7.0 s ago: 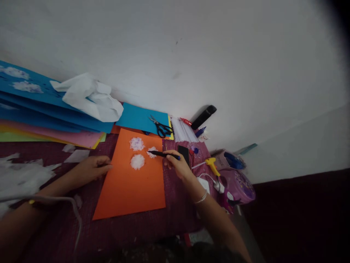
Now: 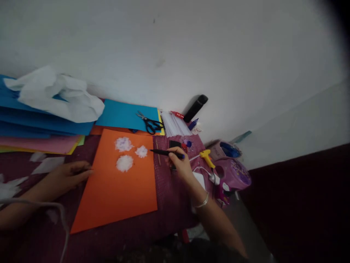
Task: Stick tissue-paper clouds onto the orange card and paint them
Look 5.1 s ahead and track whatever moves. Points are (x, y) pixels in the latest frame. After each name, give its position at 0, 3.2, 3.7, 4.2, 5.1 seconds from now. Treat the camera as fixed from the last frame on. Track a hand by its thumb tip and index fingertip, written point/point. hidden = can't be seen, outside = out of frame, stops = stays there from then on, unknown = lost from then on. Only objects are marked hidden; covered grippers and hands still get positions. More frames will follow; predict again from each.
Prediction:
black brush pen with blue end: (167, 153) (157, 154) (155, 156) (154, 156) (150, 168)
right hand: (170, 152)/(169, 151) (161, 153)/(159, 153) (156, 159)/(155, 156) (159, 157)/(157, 155) (155, 165)/(152, 166)

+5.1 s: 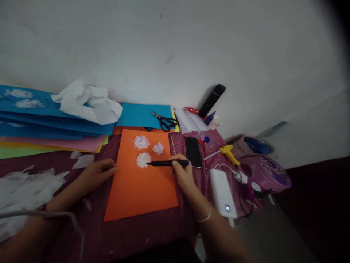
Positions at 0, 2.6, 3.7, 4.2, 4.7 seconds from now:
black brush pen with blue end: (167, 163) (187, 177) hidden hidden (190, 181)
clear flower-shaped paint palette: (205, 140) (205, 140) (205, 139) (216, 124) (142, 150)
left hand: (118, 168)/(111, 174) (215, 130)/(215, 132) (204, 132)/(201, 130) (209, 117)/(205, 115) (129, 151)/(126, 151)
right hand: (172, 160)/(169, 162) (185, 183)/(181, 172) unknown

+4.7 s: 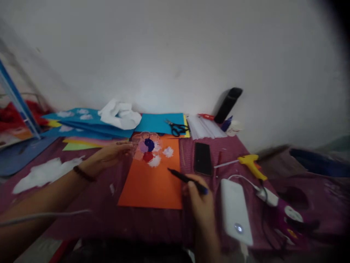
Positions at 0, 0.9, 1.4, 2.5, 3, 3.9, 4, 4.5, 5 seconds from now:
black brush pen with blue end: (188, 180) (156, 163) (158, 169) (147, 177) (148, 175) (179, 153) (178, 153) (177, 152) (151, 173)
clear flower-shaped paint palette: (147, 146) (141, 183) (141, 181) (138, 189) stops
left hand: (137, 146)/(135, 146) (132, 173)/(130, 172) (132, 174)/(130, 172) (133, 177)/(131, 180) (133, 177)/(131, 179) (133, 178)/(132, 184) (133, 178)/(132, 184) (133, 178)/(130, 184) (132, 178)/(132, 179)
right hand: (189, 182)/(187, 177) (159, 155)/(158, 162) (160, 161)/(160, 167) (148, 170)/(150, 174) (150, 165)/(154, 170) (182, 154)/(183, 152) (181, 155)/(181, 153) (181, 155)/(180, 152) (153, 169)/(154, 169)

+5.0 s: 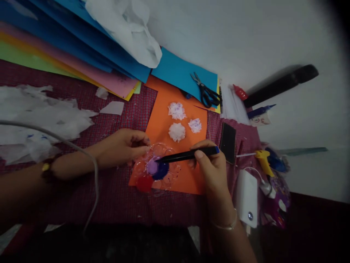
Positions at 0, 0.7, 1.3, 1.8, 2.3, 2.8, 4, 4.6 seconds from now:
black brush pen with blue end: (188, 155) (179, 158) (201, 134) (202, 134) (200, 139) (208, 147) (203, 138) (204, 138)
right hand: (194, 151)/(193, 151) (185, 148)/(185, 152) (209, 138)/(210, 135) (209, 138)/(210, 134) (207, 142)/(206, 138) (221, 147)/(217, 144) (209, 142)/(208, 137) (212, 140)/(211, 137)

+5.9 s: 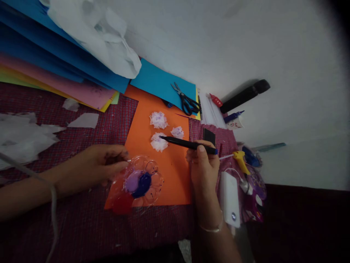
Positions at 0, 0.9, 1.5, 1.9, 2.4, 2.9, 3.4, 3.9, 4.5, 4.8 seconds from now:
black brush pen with blue end: (188, 144) (185, 144) (185, 145) (182, 145) (187, 148) (184, 159) (162, 167) (183, 143) (183, 146) (178, 162)
clear flower-shaped paint palette: (137, 183) (137, 183) (137, 183) (137, 184) (137, 183) (138, 176) stops
left hand: (132, 166)/(125, 171) (132, 165)/(126, 169) (131, 164)/(127, 167) (131, 163)/(126, 168) (131, 164)/(127, 168) (129, 162)/(128, 161) stops
right hand: (199, 146)/(197, 144) (196, 145)/(194, 143) (194, 145)/(192, 144) (188, 147)/(187, 143) (191, 153)/(192, 148) (196, 156)/(191, 154) (168, 160)/(167, 159) (192, 145)/(191, 142) (190, 150)/(189, 145) (188, 156)/(182, 158)

